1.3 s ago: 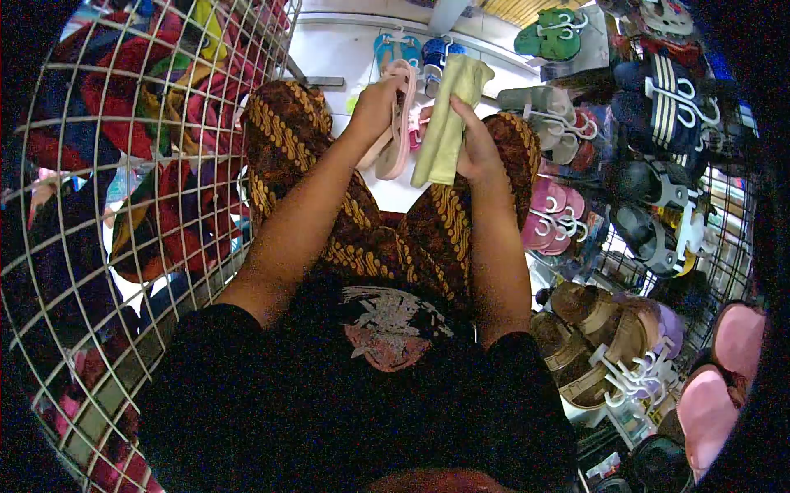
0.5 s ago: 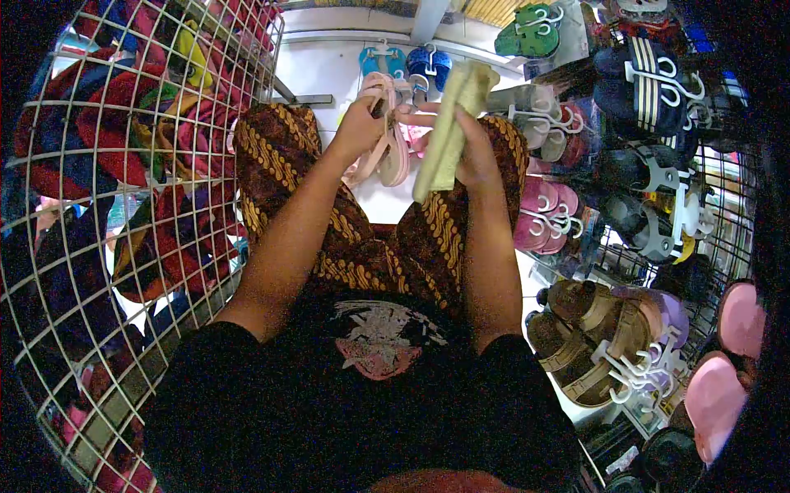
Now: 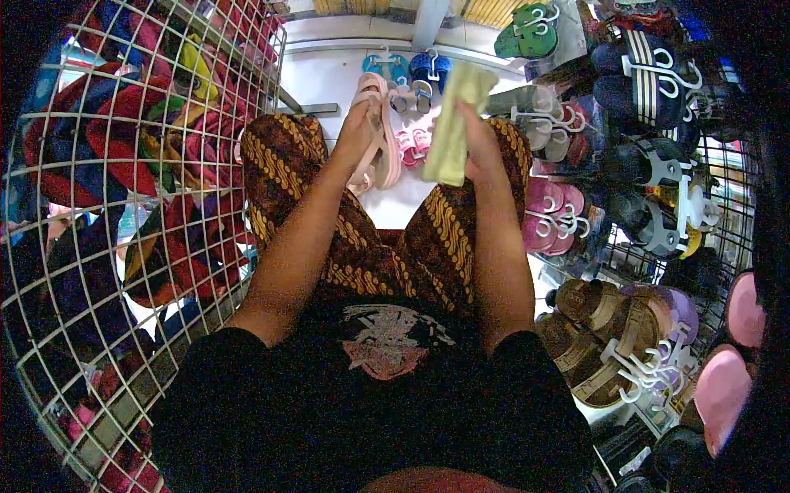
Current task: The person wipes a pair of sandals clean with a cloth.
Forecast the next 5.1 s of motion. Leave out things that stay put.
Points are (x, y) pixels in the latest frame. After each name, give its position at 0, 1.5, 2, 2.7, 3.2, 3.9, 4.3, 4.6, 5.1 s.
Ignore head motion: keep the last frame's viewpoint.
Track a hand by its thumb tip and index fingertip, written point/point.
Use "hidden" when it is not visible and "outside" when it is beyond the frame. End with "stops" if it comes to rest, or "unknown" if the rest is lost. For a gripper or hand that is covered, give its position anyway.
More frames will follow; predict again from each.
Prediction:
pale pink strappy sandal: (383, 132) (378, 165) (380, 156) (393, 166) (363, 138) (373, 150) (374, 148) (381, 144) (417, 191)
light green cloth: (454, 124) (425, 128) (428, 119) (442, 117) (412, 106) (407, 124) (404, 148) (445, 131) (433, 200)
left hand: (376, 106)/(381, 102) (394, 129)/(396, 133) (395, 130)/(395, 124) (409, 159)/(407, 145) (358, 99)/(379, 98) (391, 123)/(397, 117) (387, 117)/(396, 116) (392, 117)/(398, 115) (427, 149)/(438, 156)
right hand: (448, 101)/(436, 113) (411, 122)/(408, 127) (421, 108)/(417, 114) (437, 101)/(442, 109) (415, 123)/(420, 109) (432, 128)/(417, 108) (419, 142)/(408, 128) (435, 137)/(440, 115) (418, 217)/(454, 200)

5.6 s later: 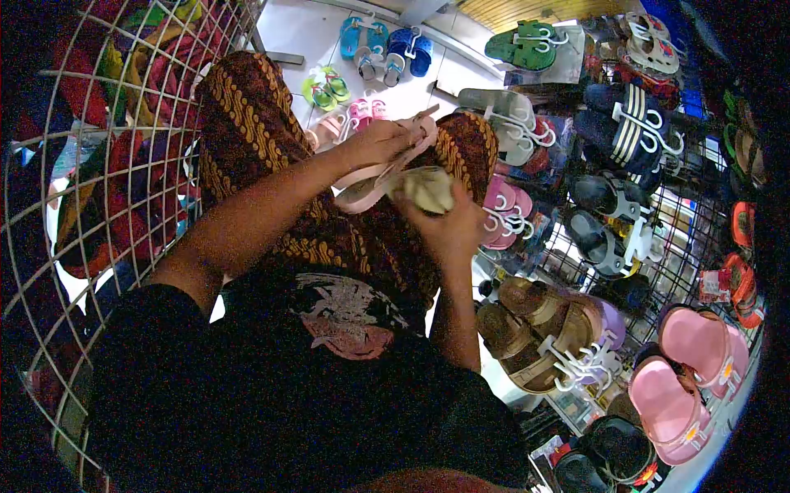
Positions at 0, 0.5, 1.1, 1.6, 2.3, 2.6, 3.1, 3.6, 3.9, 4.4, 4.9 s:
pale pink strappy sandal: (388, 170) (375, 117) (368, 100) (348, 82) (351, 83) (350, 83) (350, 79) (345, 84) (340, 81) (335, 86) (362, 94)
light green cloth: (423, 190) (455, 181) (377, 178) (374, 127) (365, 121) (373, 120) (352, 123) (375, 114) (367, 118) (366, 140) (425, 155)
left hand: (411, 141)/(413, 145) (397, 85)/(415, 88) (359, 63)/(383, 61) (341, 55)/(366, 51) (346, 61)/(367, 60) (345, 61)/(366, 62) (341, 59)/(362, 62) (336, 61)/(357, 66) (338, 58)/(358, 63) (343, 58)/(362, 65) (341, 64)/(357, 73)
right hand: (407, 197)/(440, 188) (458, 162)/(462, 167) (369, 208)/(399, 152) (360, 149)/(390, 106) (350, 146)/(391, 107) (358, 141)/(403, 106) (349, 153)/(378, 117) (356, 144)/(386, 112) (359, 139)/(394, 109) (356, 131)/(387, 111) (438, 128)/(409, 122)

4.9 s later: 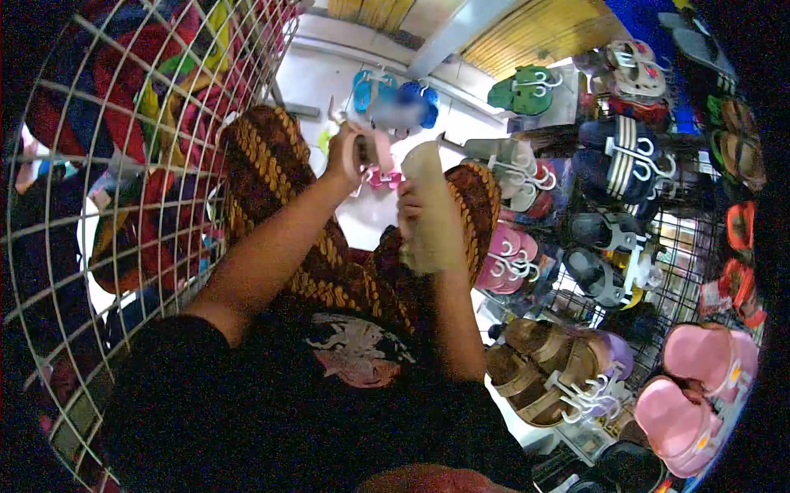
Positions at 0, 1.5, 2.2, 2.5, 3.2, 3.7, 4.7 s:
pale pink strappy sandal: (373, 150) (416, 283) (414, 280) (423, 280) (396, 257) (400, 252) (379, 183)
light green cloth: (430, 207) (443, 296) (445, 291) (456, 286) (447, 275) (448, 269) (469, 281)
left hand: (354, 122)/(368, 130) (429, 269)/(437, 270) (427, 256)/(438, 264) (444, 274)/(424, 278) (419, 216)/(425, 228) (407, 202)/(428, 222) (377, 135)/(402, 156)
right hand: (441, 182)/(415, 177) (428, 314)/(462, 288) (427, 313)/(458, 288) (436, 300)/(472, 276) (431, 293)/(467, 269) (441, 284)/(468, 266) (483, 261)/(474, 256)

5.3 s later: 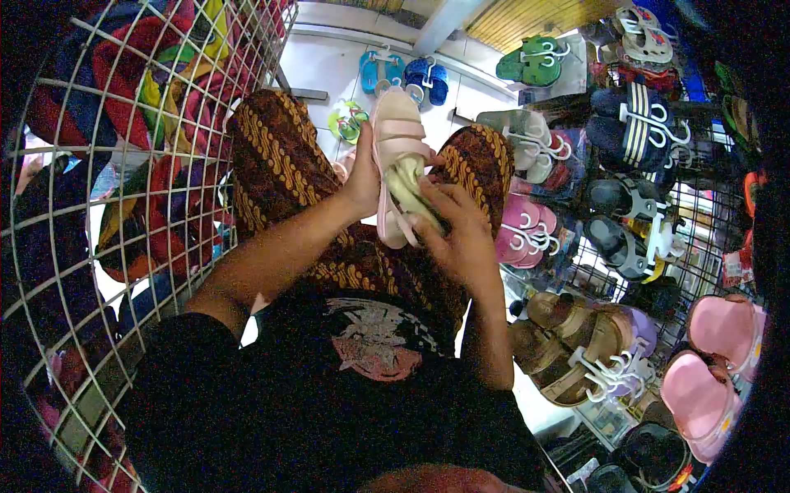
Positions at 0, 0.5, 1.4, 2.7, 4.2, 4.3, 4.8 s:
pale pink strappy sandal: (395, 158) (403, 153) (407, 155) (407, 223) (413, 205) stops
light green cloth: (411, 191) (411, 186) (413, 185) (469, 207) (473, 218) (460, 218) (484, 208)
left hand: (362, 120)/(422, 132) (365, 125)/(425, 134) (370, 124)/(424, 138) (424, 221)/(455, 177) (409, 205)/(441, 200) (409, 214)/(436, 205) (398, 198)/(439, 197)
right hand: (419, 219)/(427, 180) (404, 197)/(426, 163) (411, 212)/(424, 174) (461, 238)/(476, 208) (466, 255)/(485, 214) (456, 258)/(475, 217) (471, 243)/(496, 208)

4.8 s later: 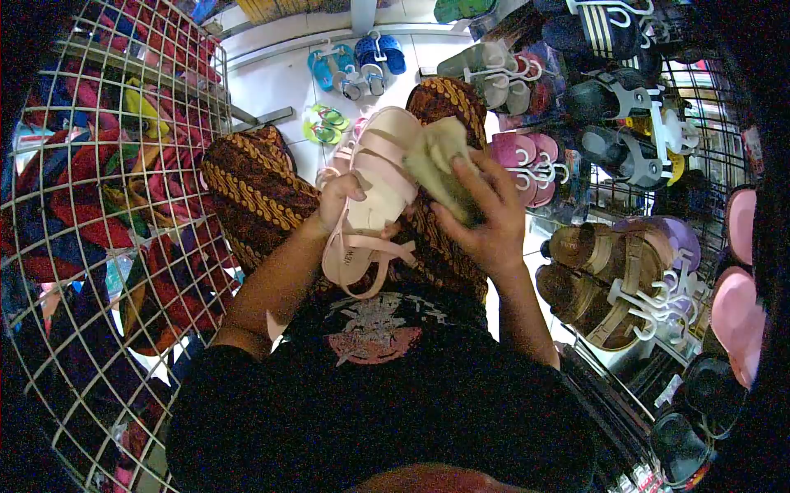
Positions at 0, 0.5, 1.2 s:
pale pink strappy sandal: (374, 197) (349, 176) (386, 206)
left hand: (355, 193)/(403, 173) (334, 157)/(392, 140) (392, 202)/(410, 180)
right hand: (447, 209)/(453, 165) (449, 201)/(474, 155) (461, 185)/(480, 157)

